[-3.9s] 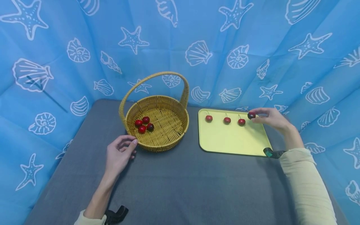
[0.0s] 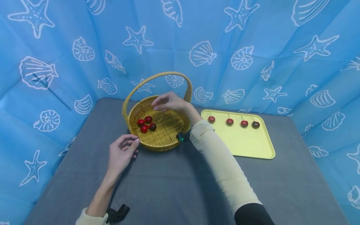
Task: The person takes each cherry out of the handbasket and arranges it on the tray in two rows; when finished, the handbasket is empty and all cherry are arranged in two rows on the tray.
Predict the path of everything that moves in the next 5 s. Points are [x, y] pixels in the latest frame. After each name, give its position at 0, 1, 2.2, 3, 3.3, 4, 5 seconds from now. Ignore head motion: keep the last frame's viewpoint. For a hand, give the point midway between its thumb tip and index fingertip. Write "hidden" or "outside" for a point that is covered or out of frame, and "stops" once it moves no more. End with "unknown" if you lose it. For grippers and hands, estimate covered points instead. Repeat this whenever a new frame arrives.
dark red cherry: [152, 127] [153, 127] [172, 112] [213, 121] [212, 130] [212, 134] [212, 135]
right hand: [157, 108] [156, 127] [176, 113] [216, 123] [216, 131] [215, 136] [211, 126]

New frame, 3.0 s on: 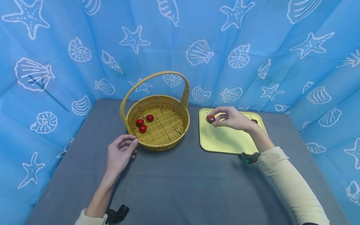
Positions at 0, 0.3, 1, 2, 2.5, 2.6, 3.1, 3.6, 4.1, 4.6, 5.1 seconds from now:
dark red cherry: [211, 119] [211, 128] [211, 133] stops
right hand: [215, 122] [214, 130] [214, 135] [210, 124] [190, 117] [185, 115] [163, 103] [155, 102] [152, 112] [151, 118] [151, 118]

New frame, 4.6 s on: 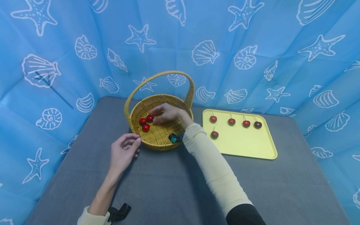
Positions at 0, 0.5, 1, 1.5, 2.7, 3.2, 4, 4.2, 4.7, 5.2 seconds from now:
red cherry: [150, 118] [153, 116] [157, 109] [178, 110] [234, 133] stops
right hand: [155, 117] [155, 117] [159, 110] [180, 112] [236, 135] [234, 138] [240, 131] [240, 128] [232, 124] [236, 135]

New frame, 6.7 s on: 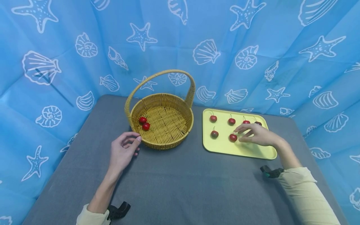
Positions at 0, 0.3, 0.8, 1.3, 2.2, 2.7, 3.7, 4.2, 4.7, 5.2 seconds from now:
bright red cherry: [146, 126] [146, 126] [146, 126] [146, 126] [146, 126] [146, 126] [146, 127] [149, 120] [163, 114] [200, 114]
right hand: [240, 136] [241, 128] [216, 117] [187, 114] [153, 109] [150, 120] [149, 127] [152, 121] [166, 115] [203, 115]

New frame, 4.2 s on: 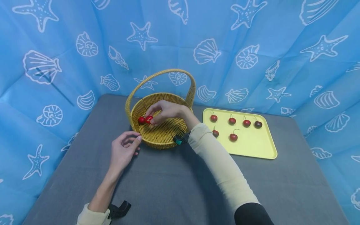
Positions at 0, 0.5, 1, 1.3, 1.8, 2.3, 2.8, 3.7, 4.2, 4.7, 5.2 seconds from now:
bright red cherry: [150, 119] [163, 113] [200, 114] [221, 117] [244, 120] [254, 131] [250, 138] stops
right hand: [152, 121] [166, 114] [203, 115] [222, 119] [246, 122] [254, 131] [251, 139] [252, 140] [256, 138] [244, 126] [211, 114]

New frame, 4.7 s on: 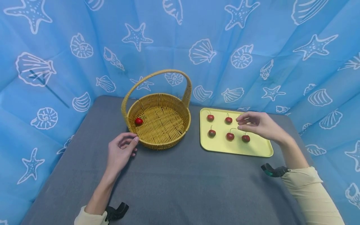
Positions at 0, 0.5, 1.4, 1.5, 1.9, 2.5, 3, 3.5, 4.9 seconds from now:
bright red cherry: [138, 122] [138, 122] [138, 122] [138, 122] [138, 122] [138, 122] [138, 125] [145, 115] [241, 117]
right hand: [240, 125] [208, 114] [162, 105] [158, 105] [151, 108] [145, 118] [142, 125] [146, 116] [243, 120]

